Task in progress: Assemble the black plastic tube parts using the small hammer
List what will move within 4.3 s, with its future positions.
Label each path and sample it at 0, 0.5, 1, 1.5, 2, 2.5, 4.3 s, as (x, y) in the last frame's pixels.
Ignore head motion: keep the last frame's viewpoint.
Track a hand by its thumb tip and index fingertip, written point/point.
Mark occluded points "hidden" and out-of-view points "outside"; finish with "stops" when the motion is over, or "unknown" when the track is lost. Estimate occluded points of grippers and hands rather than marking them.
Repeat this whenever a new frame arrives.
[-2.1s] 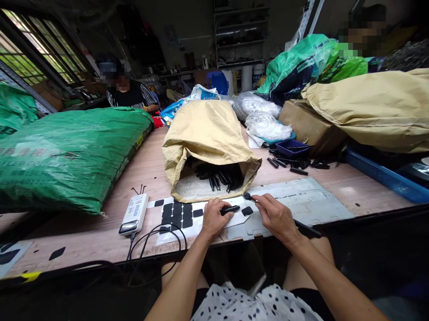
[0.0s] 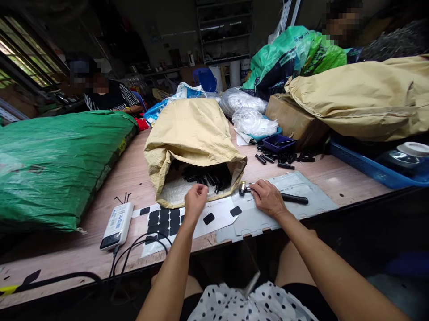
small hammer with black handle: (273, 194) (272, 194) (274, 195) (253, 214) (259, 214) (272, 195) (272, 194)
black plastic tube: hidden (197, 191) (219, 210) (219, 210) (218, 211) (218, 210) hidden
left hand: (207, 186)/(208, 190) (201, 194)/(200, 192) (222, 213)/(221, 209) (223, 214)/(220, 211) (222, 214)/(221, 209) (219, 215)/(219, 210) (250, 263)/(247, 260)
right hand: (253, 191)/(250, 189) (253, 191)/(250, 188) (254, 192)/(249, 189) (233, 209)/(222, 203) (241, 207)/(231, 202) (254, 195)/(248, 193) (253, 195)/(248, 192)

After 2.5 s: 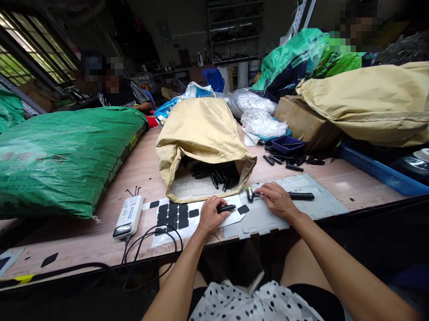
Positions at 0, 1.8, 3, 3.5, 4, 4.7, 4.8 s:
small hammer with black handle: (280, 195) (280, 195) (279, 194) (267, 207) (264, 211) (284, 193) (279, 192)
left hand: (227, 212)/(227, 207) (255, 261)/(253, 259) (228, 212)/(227, 205) (229, 212)/(228, 206) (228, 212)/(226, 208) stops
right hand: (262, 195)/(255, 192) (261, 195)/(256, 192) (261, 195)/(257, 191) (249, 204)/(240, 198) (243, 205)/(233, 199) (264, 192)/(257, 191) (263, 193)/(255, 191)

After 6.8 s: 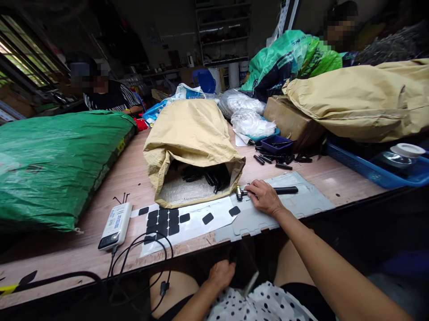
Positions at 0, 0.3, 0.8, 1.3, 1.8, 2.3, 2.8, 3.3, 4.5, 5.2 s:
small hammer with black handle: (267, 192) (267, 191) (267, 191) (267, 191) (256, 207) (256, 213) (276, 204) (273, 199) stops
black plastic tube: hidden hidden (193, 181) (221, 210) (218, 212) (219, 211) (220, 211) (219, 209) (245, 267) hidden
left hand: (236, 262)/(238, 258) (233, 227)/(235, 232) (194, 184)/(192, 182) (219, 214)/(219, 211) (216, 216)/(218, 212) (216, 216)/(217, 212) (217, 216)/(217, 208) (217, 211)/(218, 209) (239, 262)/(239, 265) (230, 218)/(231, 221)
right hand: (250, 193)/(245, 191) (251, 193)/(245, 190) (250, 193)/(246, 191) (251, 193)/(246, 190) (238, 204)/(228, 197) (236, 210)/(224, 204) (256, 197)/(248, 192) (252, 192)/(248, 187) stops

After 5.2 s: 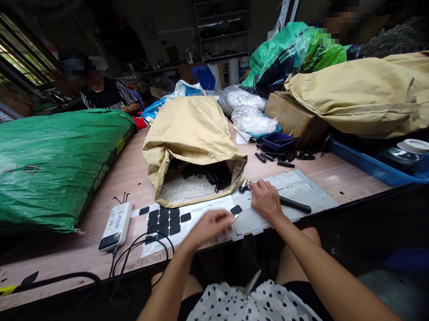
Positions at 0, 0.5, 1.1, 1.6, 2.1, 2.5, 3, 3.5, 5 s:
small hammer with black handle: (276, 198) (275, 198) (275, 197) (275, 198) (277, 205) (257, 223) (258, 222) (276, 213) (275, 201)
black plastic tube: hidden hidden (212, 202) (214, 207) (218, 211) (217, 212) (219, 211) (218, 212) (252, 274)
left hand: (232, 217)/(233, 220) (201, 173)/(198, 168) (212, 203)/(214, 192) (217, 212)/(215, 205) (219, 214)/(219, 209) (219, 215)/(219, 210) (219, 215)/(218, 211) (217, 216)/(218, 210) (250, 276)/(251, 272)
right hand: (253, 191)/(250, 186) (253, 191)/(250, 186) (253, 191)/(250, 186) (253, 191)/(251, 185) (256, 191)/(252, 186) (236, 211)/(228, 203) (236, 211)/(227, 202) (253, 200)/(247, 193) (254, 192)/(251, 187)

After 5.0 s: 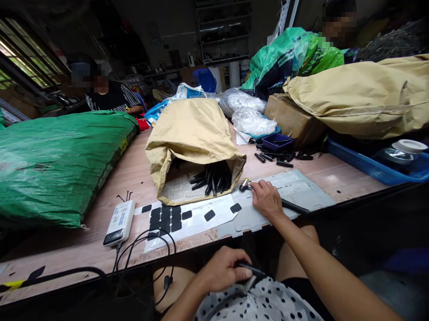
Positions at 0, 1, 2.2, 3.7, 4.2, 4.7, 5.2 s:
small hammer with black handle: (274, 199) (274, 199) (259, 219) (274, 200) stops
black plastic tube: hidden (206, 189) (220, 208) (222, 208) (223, 208) (247, 277) hidden
left hand: (249, 270)/(250, 267) (207, 191)/(205, 193) (219, 212)/(221, 207) (216, 215)/(220, 206) (219, 212)/(220, 208) (240, 270)/(241, 268) unknown
right hand: (254, 191)/(251, 185) (253, 191)/(251, 186) (240, 205)/(232, 197) (255, 188)/(252, 182) stops

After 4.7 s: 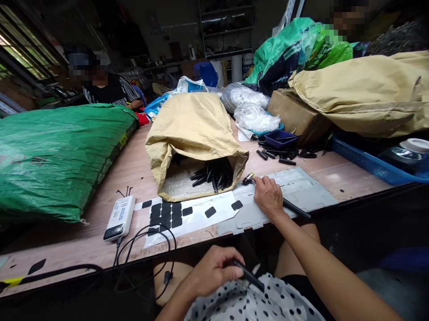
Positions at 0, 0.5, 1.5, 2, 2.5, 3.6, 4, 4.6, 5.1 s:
small hammer with black handle: (276, 198) (275, 197) (276, 198) (277, 198) (253, 219) (276, 204) stops
black plastic tube: hidden hidden (216, 201) (220, 205) (220, 204) (220, 205) (220, 206) (234, 257) hidden
right hand: (257, 185)/(255, 180) (256, 185)/(254, 179) (257, 185)/(255, 180) (262, 185)/(258, 179) (233, 206)/(226, 197) (255, 191)/(251, 186) stops

